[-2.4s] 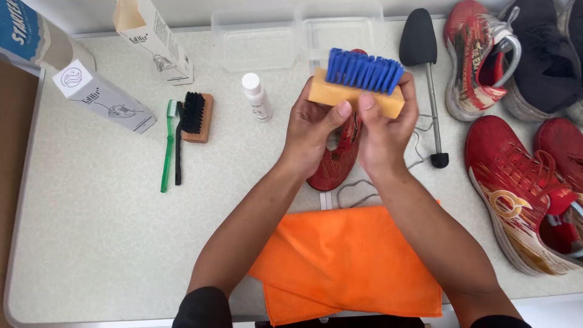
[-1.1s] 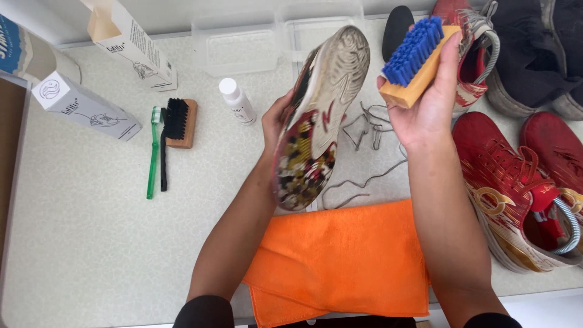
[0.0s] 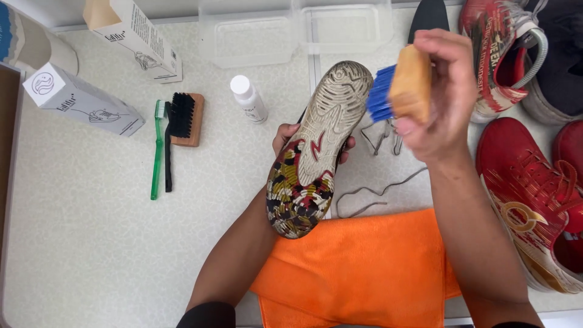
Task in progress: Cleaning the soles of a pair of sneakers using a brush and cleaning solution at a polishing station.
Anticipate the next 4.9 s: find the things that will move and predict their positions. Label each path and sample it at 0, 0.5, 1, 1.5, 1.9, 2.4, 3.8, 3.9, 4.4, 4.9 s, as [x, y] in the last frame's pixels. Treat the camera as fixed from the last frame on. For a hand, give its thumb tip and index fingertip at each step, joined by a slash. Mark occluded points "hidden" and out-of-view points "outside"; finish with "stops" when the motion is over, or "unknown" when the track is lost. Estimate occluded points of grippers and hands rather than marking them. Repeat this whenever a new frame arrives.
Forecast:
wooden brush with blue bristles: [403, 87] [382, 103] [343, 142] [382, 102] [322, 154] [420, 68] [400, 81] [385, 95] [348, 122] [339, 129]
red unlaced sneaker with patterned sole: [318, 149] [319, 150] [320, 152] [325, 156] [326, 155] [335, 162] [332, 161] [331, 160] [323, 154] [317, 150]
left hand: [299, 129]/[350, 124] [302, 127]/[344, 122] [305, 131]/[344, 133] [314, 133]/[349, 134] [329, 169]/[328, 138] [325, 141]/[352, 97] [320, 152]/[328, 100] [323, 155]/[324, 104] [330, 164]/[311, 137] [308, 125]/[341, 116]
right hand: [403, 123]/[420, 46] [352, 133]/[369, 84] [317, 182]/[327, 131] [350, 130]/[373, 81] [304, 202]/[309, 145] [391, 84]/[417, 40] [366, 106]/[391, 57] [351, 127]/[376, 75] [320, 150]/[335, 103] [313, 156]/[330, 110]

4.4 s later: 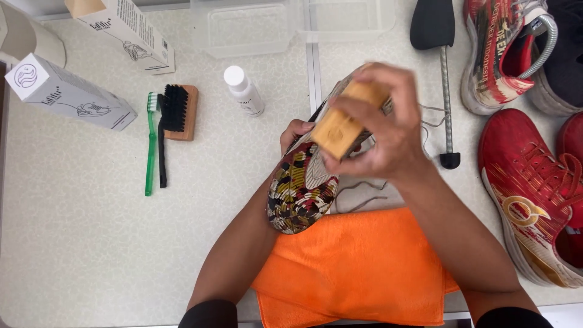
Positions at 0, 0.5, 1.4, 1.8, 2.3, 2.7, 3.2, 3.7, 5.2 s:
wooden brush with blue bristles: [349, 118] [339, 125] [329, 132] [292, 184] [326, 134] [274, 217] [364, 98] [307, 177] [365, 123]
red unlaced sneaker with patterned sole: [322, 151] [316, 147] [320, 142] [326, 133] [325, 142] [322, 139] [324, 143] [324, 137] [319, 139]
left hand: [329, 162]/[310, 133] [306, 120]/[341, 111] [316, 118]/[335, 115] [309, 116]/[335, 119] [320, 101]/[354, 112] [303, 138]/[301, 120] [313, 119]/[325, 124] [303, 123]/[327, 128] [306, 109]/[331, 114]
right hand: [319, 147]/[335, 98] [312, 154]/[329, 105] [304, 158]/[318, 114] [284, 241]/[276, 180] [303, 159]/[311, 118] [270, 270]/[258, 217] [333, 121]/[353, 79] [287, 211]/[292, 163] [335, 147]/[353, 103]

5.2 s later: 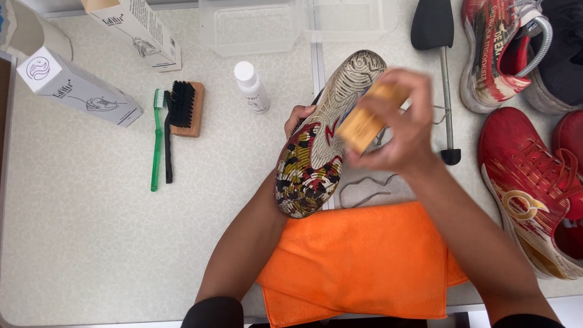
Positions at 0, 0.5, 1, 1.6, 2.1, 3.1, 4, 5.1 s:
wooden brush with blue bristles: [372, 117] [408, 116] [386, 95] [299, 198] [312, 145] [298, 187] [290, 221] [286, 224]
red unlaced sneaker with patterned sole: [325, 135] [328, 136] [327, 137] [332, 131] [340, 133] [341, 130] [345, 131] [346, 131]
left hand: [313, 105]/[338, 110] [317, 107]/[353, 111] [318, 109]/[345, 117] [313, 107]/[353, 117] [324, 121]/[336, 103] [317, 117]/[322, 108] [346, 115]/[352, 77] [337, 104]/[348, 73]
right hand: [343, 140]/[361, 98] [472, 108]/[394, 94] [356, 125]/[373, 80] [293, 247]/[281, 201] [290, 181]/[296, 131] [286, 234]/[281, 180] [289, 267]/[266, 225] [285, 277]/[263, 228]

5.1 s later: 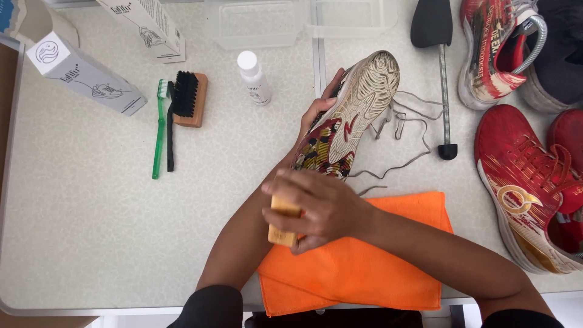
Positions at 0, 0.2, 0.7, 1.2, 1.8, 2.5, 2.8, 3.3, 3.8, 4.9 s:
wooden brush with blue bristles: [286, 212] [307, 159] [335, 127] [336, 174] [356, 158] [383, 152] [390, 142] [336, 192] [362, 149] [407, 47]
red unlaced sneaker with patterned sole: [346, 126] [345, 124] [343, 128] [337, 122] [335, 125] [328, 119] [324, 115] [312, 111] [318, 113] [334, 126]
left hand: [339, 99]/[349, 68] [337, 98]/[347, 65] [333, 105]/[345, 73] [319, 93]/[338, 69] [315, 98]/[350, 95] [309, 93]/[356, 116] [307, 86]/[352, 93] [296, 90]/[344, 91] [298, 83]/[344, 86] [323, 100]/[340, 64]
right hand: [284, 263]/[263, 216] [300, 208]/[284, 151] [311, 153]/[320, 107] [320, 215]/[324, 166] [330, 184]/[344, 152] [432, 145]/[371, 132] [400, 189]/[402, 123] [319, 233]/[336, 186] [331, 186]/[357, 133] [379, 67]/[402, 23]

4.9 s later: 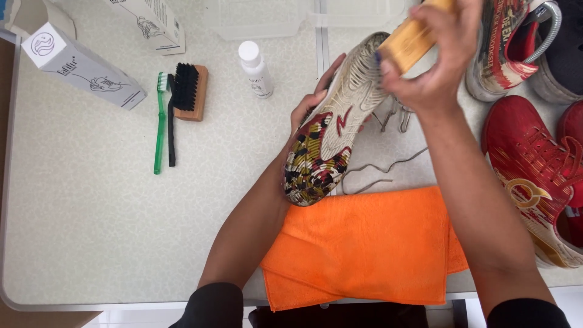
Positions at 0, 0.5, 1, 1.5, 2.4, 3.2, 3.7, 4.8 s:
wooden brush with blue bristles: [414, 36] [359, 112] [413, 43] [391, 58] [399, 108] [424, 83] [428, 72] [285, 31]
red unlaced sneaker with patterned sole: [338, 120] [343, 122] [347, 130] [346, 129] [340, 105] [344, 111] [344, 112] [354, 125]
left hand: [326, 93]/[344, 55] [330, 94]/[356, 60] [339, 100]/[357, 63] [342, 100]/[358, 61] [323, 83]/[314, 48] [339, 81]/[318, 52] [329, 87]/[352, 57] [287, 48]/[259, 23]
right hand: [385, 58]/[410, 11] [334, 158]/[344, 106] [388, 67]/[408, 21] [361, 91]/[376, 39] [457, 103]/[390, 87] [490, 83]/[420, 65] [497, 82]/[420, 45] outside/[334, 0]

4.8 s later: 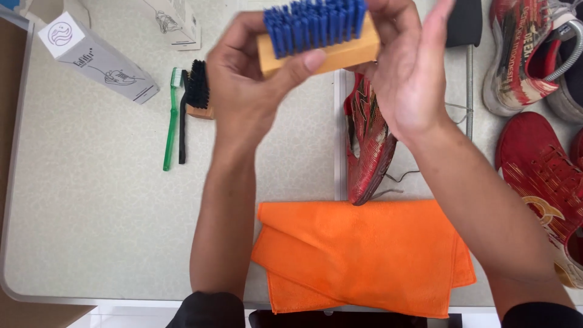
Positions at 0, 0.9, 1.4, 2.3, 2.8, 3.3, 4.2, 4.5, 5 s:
wooden brush with blue bristles: [317, 38] [342, 64] [386, 94] [400, 134] [396, 107] [384, 88] [392, 95] [389, 93] [395, 96]
white cleaning solution bottle: hidden [416, 6] [468, 55] [434, 70] [515, 35] [524, 28] [538, 34] [536, 31] [526, 37]
left hand: [318, 56]/[291, 29] [338, 90]/[314, 34] [382, 116]/[368, 66] [384, 156]/[401, 87] [389, 137]/[379, 82] [379, 113]/[364, 66] [386, 117]/[368, 72] [381, 113]/[363, 70] [387, 117]/[369, 75]
right hand: [452, 12]/[367, 9] outside [514, 22]/[464, 32] [455, 54]/[476, 16] [490, 27]/outside [569, 18]/outside outside outside [580, 30]/outside

